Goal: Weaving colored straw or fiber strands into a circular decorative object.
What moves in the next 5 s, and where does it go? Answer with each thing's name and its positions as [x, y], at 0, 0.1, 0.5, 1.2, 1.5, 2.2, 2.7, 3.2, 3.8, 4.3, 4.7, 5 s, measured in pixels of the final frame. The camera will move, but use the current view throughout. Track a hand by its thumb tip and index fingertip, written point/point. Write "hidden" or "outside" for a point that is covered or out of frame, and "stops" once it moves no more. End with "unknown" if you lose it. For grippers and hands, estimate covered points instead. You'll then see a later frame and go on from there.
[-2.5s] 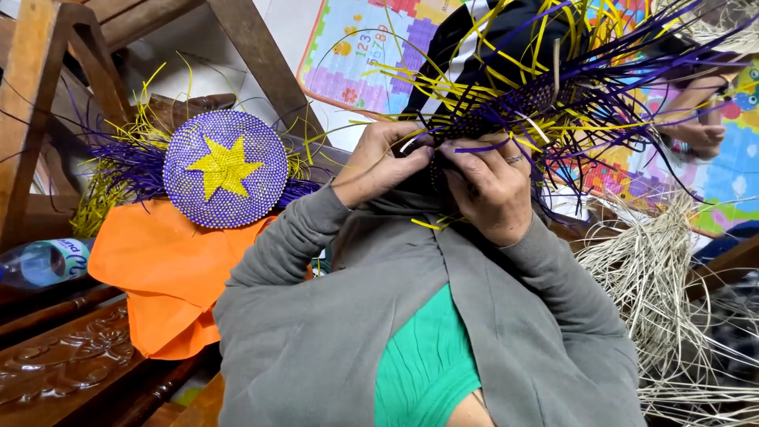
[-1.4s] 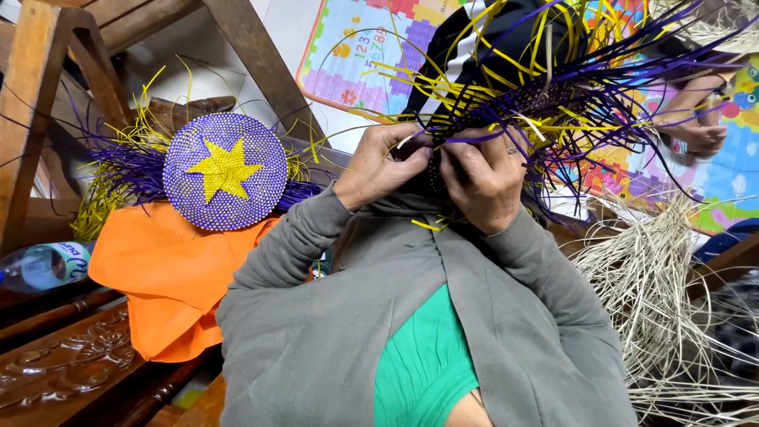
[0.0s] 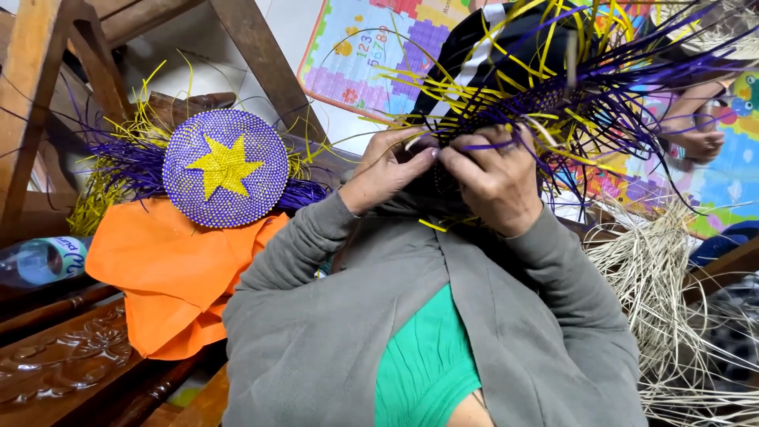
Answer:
left hand: [433, 151]/[434, 151] [433, 151]/[433, 151] [432, 150]/[434, 150] [435, 158]/[441, 155] [440, 157]/[445, 150] [439, 152]/[442, 148] [444, 161]/[436, 150] [440, 155]/[437, 144] [440, 155]/[445, 147] [439, 150]/[451, 145] [439, 145]/[444, 138] [429, 135]/[428, 133]
right hand: [452, 156]/[441, 157] [454, 145]/[445, 145] [455, 158]/[454, 138] [448, 152]/[447, 148] [452, 139]/[448, 140] [467, 156]/[458, 159] [459, 150]/[459, 149] [462, 152]/[454, 147] [453, 152]/[452, 139] [451, 155]/[449, 152] [451, 153]/[451, 152] [455, 168]/[450, 169]

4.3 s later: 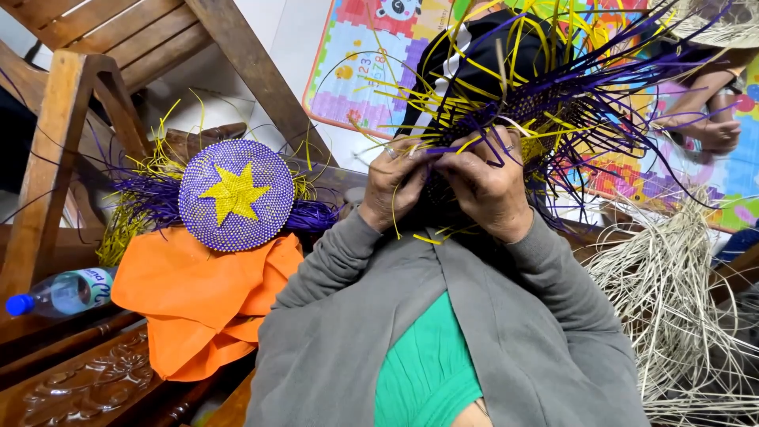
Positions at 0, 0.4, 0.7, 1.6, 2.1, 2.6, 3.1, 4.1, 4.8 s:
left hand: [429, 160]/[440, 154] [429, 155]/[433, 149] [420, 147]/[419, 144] [437, 169]/[433, 159] [431, 162]/[433, 156] [432, 149]/[429, 149] [412, 164]/[416, 163] [419, 169]/[426, 166] [425, 159]/[426, 154]
right hand: [440, 164]/[438, 162] [439, 162]/[439, 161] [445, 176]/[440, 178] [451, 165]/[443, 156] [444, 165]/[442, 160] [436, 166]/[436, 167] [436, 167]/[444, 155] [429, 153]/[421, 156] [433, 176]/[430, 180]

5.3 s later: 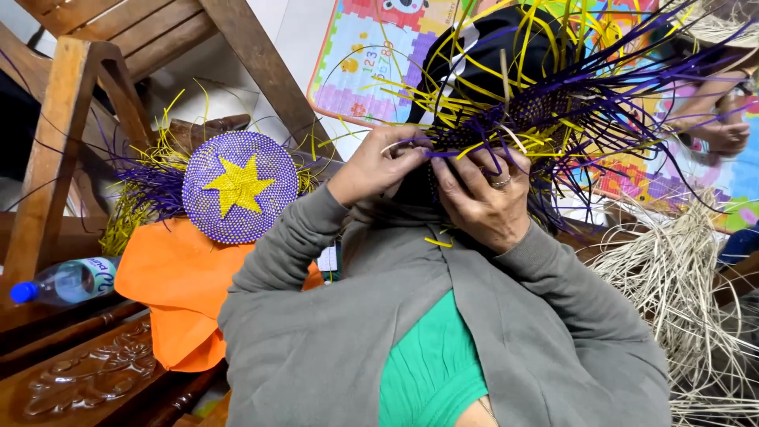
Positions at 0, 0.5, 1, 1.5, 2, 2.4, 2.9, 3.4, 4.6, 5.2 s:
right hand: [443, 172]/[435, 161] [446, 174]/[441, 164] [445, 182]/[442, 167] [444, 171]/[442, 155] [440, 167]/[436, 167] [447, 153]/[453, 158] [516, 141]/[518, 145] [449, 174]/[437, 166] [440, 154]/[441, 152] [449, 165]/[441, 166]

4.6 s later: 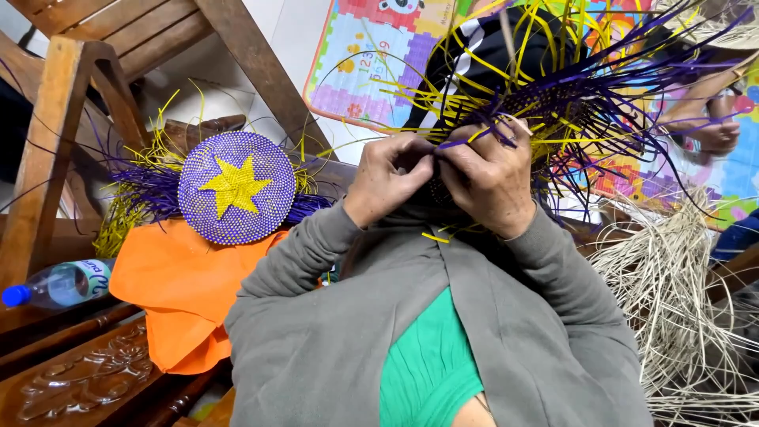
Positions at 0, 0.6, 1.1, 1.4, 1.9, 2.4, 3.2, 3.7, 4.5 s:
unfinished purple and yellow straw weaving: [509, 128] [509, 128] [510, 126] [512, 127] [520, 126] [525, 124] [516, 126] stops
left hand: [430, 158]/[435, 157] [431, 156]/[436, 155] [436, 159]/[433, 155] [443, 158]/[436, 143] [441, 153]/[434, 142] [444, 157]/[442, 147] [431, 140]/[430, 141] [444, 161]/[443, 154] [439, 142]/[443, 144]
right hand: [440, 152]/[441, 151] [450, 164]/[441, 165] [453, 138]/[446, 146] [458, 151]/[454, 154] [464, 155]/[452, 152] [457, 151]/[450, 144] [457, 170]/[445, 166] [451, 158]/[441, 146] [451, 152]/[449, 148]

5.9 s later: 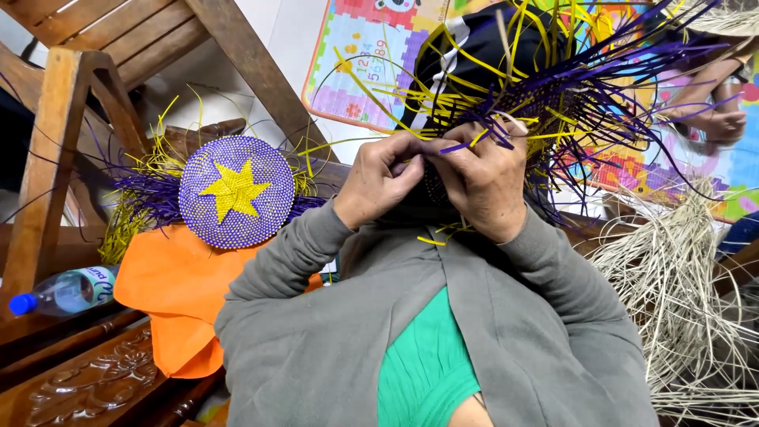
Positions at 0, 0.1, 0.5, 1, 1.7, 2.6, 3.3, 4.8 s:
right hand: [430, 150]/[425, 150] [432, 141]/[427, 148] [430, 156]/[429, 164] [434, 163]/[427, 163] [440, 165]/[432, 157] [442, 187]/[442, 165] [437, 147]/[439, 147] [438, 143]/[438, 139]

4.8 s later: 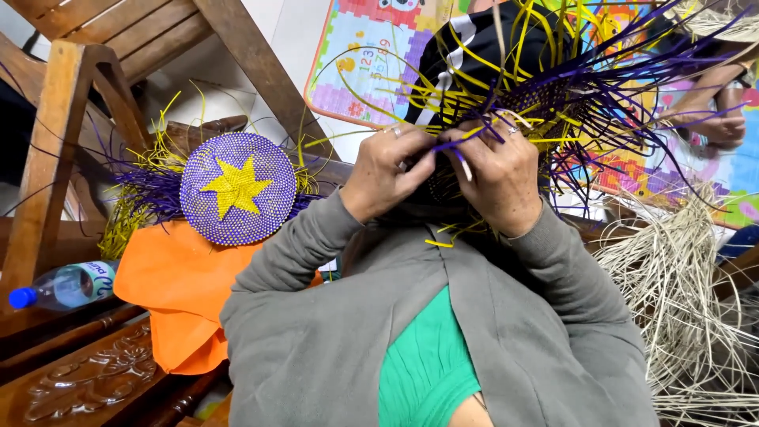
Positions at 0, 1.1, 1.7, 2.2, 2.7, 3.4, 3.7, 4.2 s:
unfinished purple and yellow straw weaving: [509, 123] [512, 125] [456, 122] [451, 112] [446, 109] [444, 114] [445, 115] [450, 113]
left hand: [437, 149]/[438, 146] [441, 151]/[431, 132] [388, 156]/[380, 149] [375, 153]/[370, 142] [377, 138]/[375, 136] [384, 153]/[378, 149] [386, 157]/[376, 146] [393, 164]/[383, 151]
right hand: [447, 141]/[447, 137] [463, 151]/[457, 148] [403, 163]/[392, 159] [395, 159]/[379, 146] [395, 154]/[384, 145] [400, 152]/[383, 143] [398, 155]/[378, 143] [390, 153]/[381, 140]

